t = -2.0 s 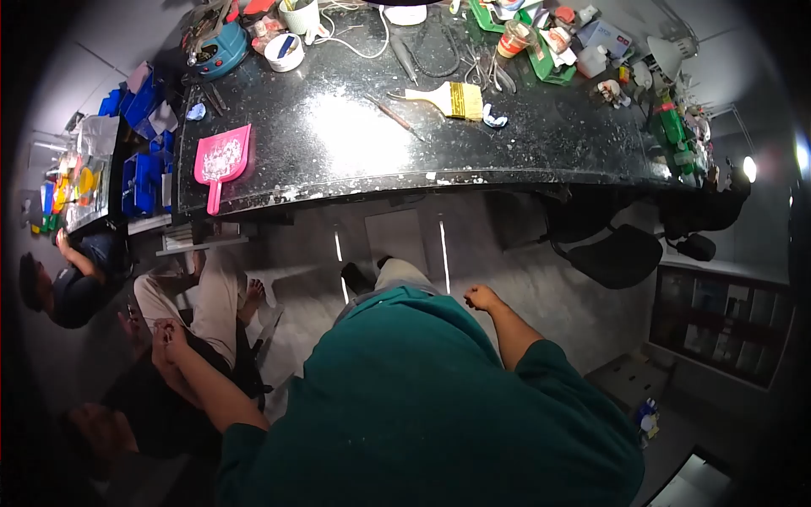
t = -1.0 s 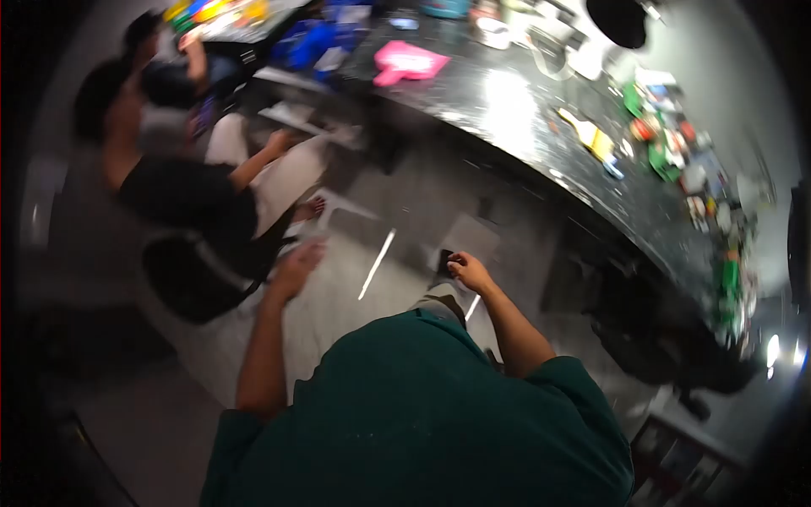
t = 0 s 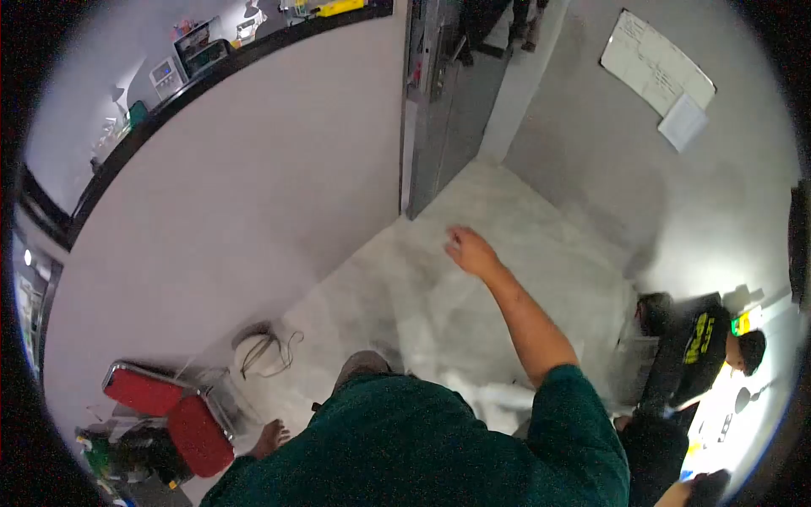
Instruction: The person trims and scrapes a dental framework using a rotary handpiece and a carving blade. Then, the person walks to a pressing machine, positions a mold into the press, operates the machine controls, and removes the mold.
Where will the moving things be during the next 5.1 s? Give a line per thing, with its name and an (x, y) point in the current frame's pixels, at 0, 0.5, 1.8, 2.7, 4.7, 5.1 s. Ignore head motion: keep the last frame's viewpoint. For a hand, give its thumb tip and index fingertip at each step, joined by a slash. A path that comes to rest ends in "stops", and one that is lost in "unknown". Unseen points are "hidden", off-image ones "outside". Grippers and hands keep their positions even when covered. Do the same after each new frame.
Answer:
gray door: (446, 112) (459, 38) outside hidden hidden hidden
left hand: (288, 408)/(289, 412) (363, 187)/(362, 189) (419, 2)/(418, 3) (297, 112)/(297, 121) (61, 300)/(64, 304) unknown
right hand: (447, 246)/(452, 233) (455, 78)/(452, 61) (532, 120)/(536, 128) (271, 35)/(267, 39) (42, 278)/(44, 276) (43, 327)/(45, 325)

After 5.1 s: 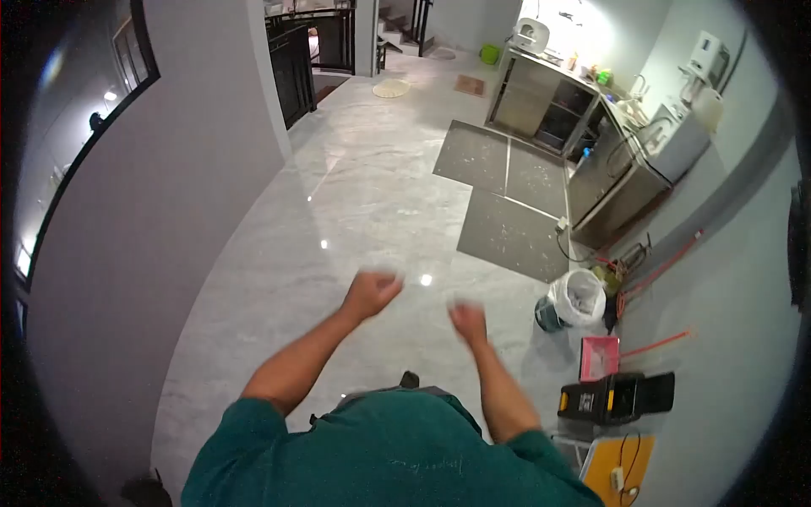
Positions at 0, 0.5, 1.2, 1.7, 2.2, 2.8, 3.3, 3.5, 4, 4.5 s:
black rag: hidden hidden hidden hidden (384, 21) (376, 43) (365, 18) (357, 9) outside outside
left hand: (396, 287)/(379, 293) (380, 111)/(375, 116) (388, 38)/(386, 41) (402, 5)/(398, 7) (388, 25)/(388, 28) (376, 47)/(374, 51) (366, 23)/(365, 25) (356, 13)/(354, 14) outside outside/(348, 1)
right hand: (448, 316)/(457, 320) (433, 96)/(441, 104) outside/(430, 0) (430, 23)/(433, 24) (427, 23)/(430, 25) (429, 21)/(430, 22) (381, 17)/(382, 18) (359, 9)/(358, 10) outside outside/(328, 0)

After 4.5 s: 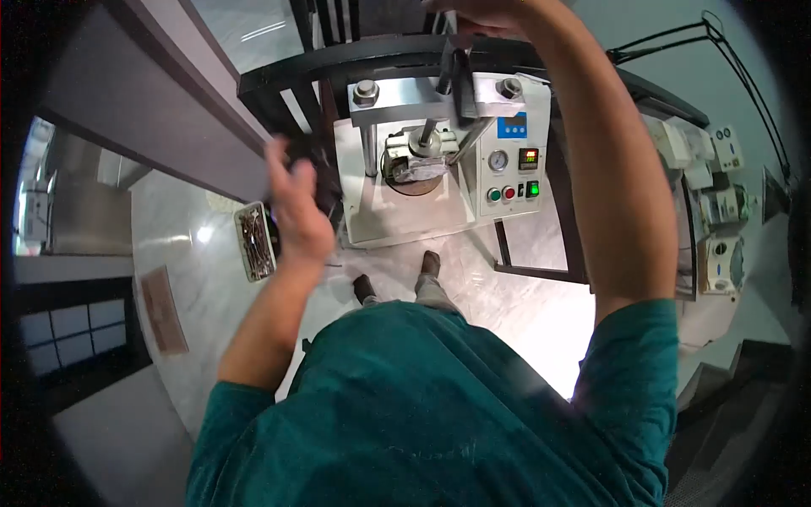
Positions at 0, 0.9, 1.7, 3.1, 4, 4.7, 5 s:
black rag: (314, 171) (393, 166) (424, 128) (438, 166) (433, 144) (431, 150) (411, 155)
metal dental mold flask: (418, 157) (418, 157) (426, 162) (420, 159) (414, 166) stops
left hand: (310, 162)/(311, 140) (378, 186)/(374, 171) (408, 153)/(410, 140) (409, 176)/(392, 136) (415, 162)/(393, 163) (408, 167)/(398, 185) (390, 176)/(392, 192)
right hand: outside/(454, 19) (432, 43)/(479, 43) (490, 176)/(489, 174) (443, 177)/(460, 135) (445, 199)/(454, 150) (418, 186)/(448, 147) (404, 185)/(446, 142)

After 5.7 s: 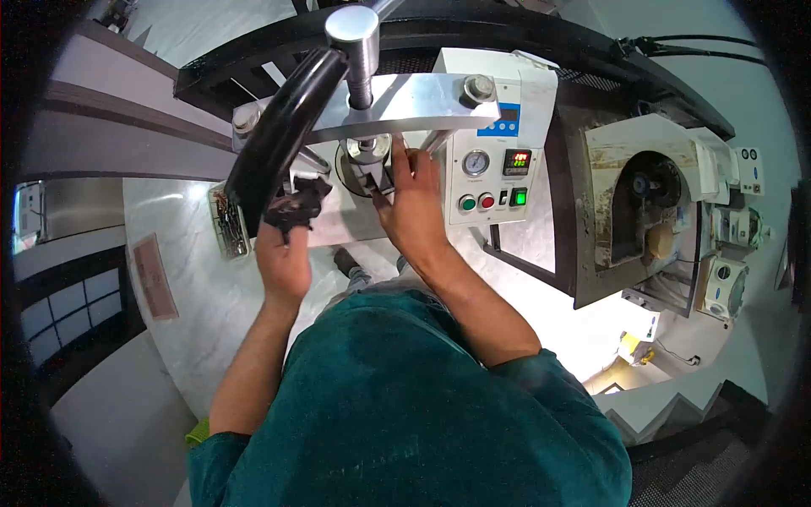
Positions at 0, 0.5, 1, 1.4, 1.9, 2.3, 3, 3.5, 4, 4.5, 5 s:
black rag: (299, 204) (342, 163) (359, 158) (362, 177) (352, 190) (330, 200) (385, 211) (348, 189) (336, 156) (346, 154) (355, 152)
metal dental mold flask: (370, 167) (378, 163) (390, 155) (379, 161) (375, 168) (367, 171) (364, 169) (368, 161) (379, 162) (385, 158) (388, 167)
left hand: (296, 221)/(301, 199) (336, 182)/(324, 155) (358, 171)/(333, 171) (350, 181)/(329, 186) (344, 201)/(352, 218) (333, 208)/(339, 217) (384, 224)/(387, 235) (334, 199)/(332, 189) (337, 170)/(317, 155) (346, 144)/(339, 143) (346, 153)/(336, 149)
right hand: (382, 200)/(401, 145) (405, 181)/(422, 152) (423, 158)/(435, 161) (379, 203)/(415, 147) (371, 189)/(412, 138) (368, 195)/(402, 147) (385, 180)/(408, 137) (392, 176)/(417, 170) (404, 165)/(417, 173) (408, 165)/(413, 173) outside

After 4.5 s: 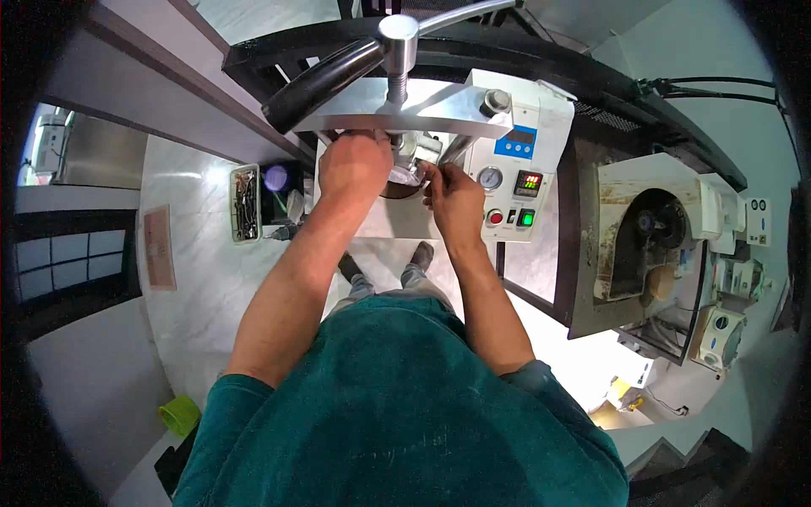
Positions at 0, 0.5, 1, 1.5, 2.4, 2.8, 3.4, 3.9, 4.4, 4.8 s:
black rag: (374, 148) (382, 149) (380, 148) (370, 150) (289, 220) (322, 198) (330, 201) (333, 200) (334, 202) (340, 207)
metal dental mold flask: (408, 160) (409, 168) (409, 167) (405, 166) (382, 214) (363, 220) (366, 212) (373, 213) stops
left hand: (376, 140)/(368, 139) (374, 149)/(365, 145) (367, 152)/(362, 133) (366, 168)/(352, 148) (291, 241)/(291, 230) (313, 221)/(306, 205) (328, 221)/(314, 198) (332, 223)/(337, 182) (327, 225)/(341, 186) (335, 232)/(345, 192)
right hand: (428, 169)/(431, 179) outside/(439, 4) outside (411, 203)/(438, 172) (387, 243)/(410, 189) (378, 250)/(382, 194) (382, 248)/(392, 177) (408, 245)/(419, 208) stops

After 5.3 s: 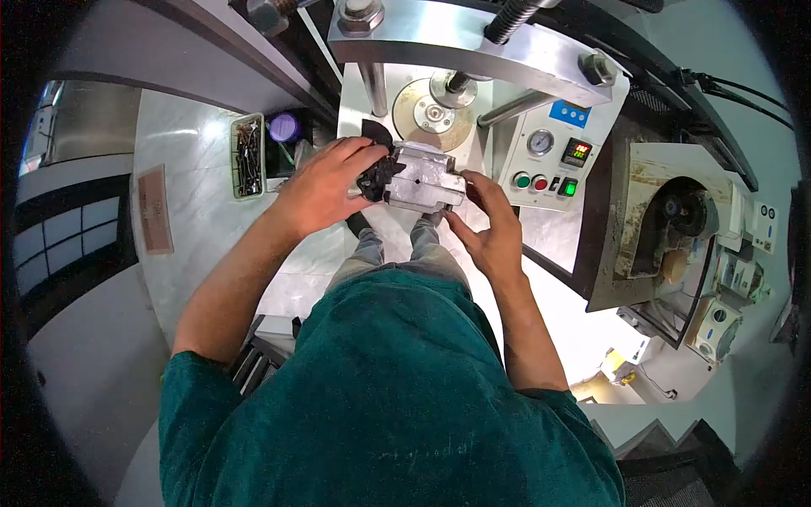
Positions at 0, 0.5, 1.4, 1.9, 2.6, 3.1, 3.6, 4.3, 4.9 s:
black rag: (378, 169) (366, 173) (348, 181) (349, 165) (346, 180) (345, 175) hidden hidden hidden
metal dental mold flask: (421, 179) (421, 182) (404, 186) (394, 169) (394, 173) (379, 175) hidden hidden hidden
left hand: (372, 199)/(383, 151) (347, 214)/(373, 148) (342, 219)/(353, 159) (345, 196)/(354, 145) (355, 205)/(351, 165) (349, 201)/(345, 149) (377, 174)/(383, 148) (375, 244)/(384, 217) (377, 254)/(385, 224)
right hand: (447, 214)/(466, 174) (454, 223)/(481, 177) (444, 226)/(460, 175) (428, 197)/(442, 149) (429, 200)/(445, 151) (367, 284)/(362, 240) (241, 193)/(250, 180) (248, 174)/(255, 169) (246, 177)/(254, 167)

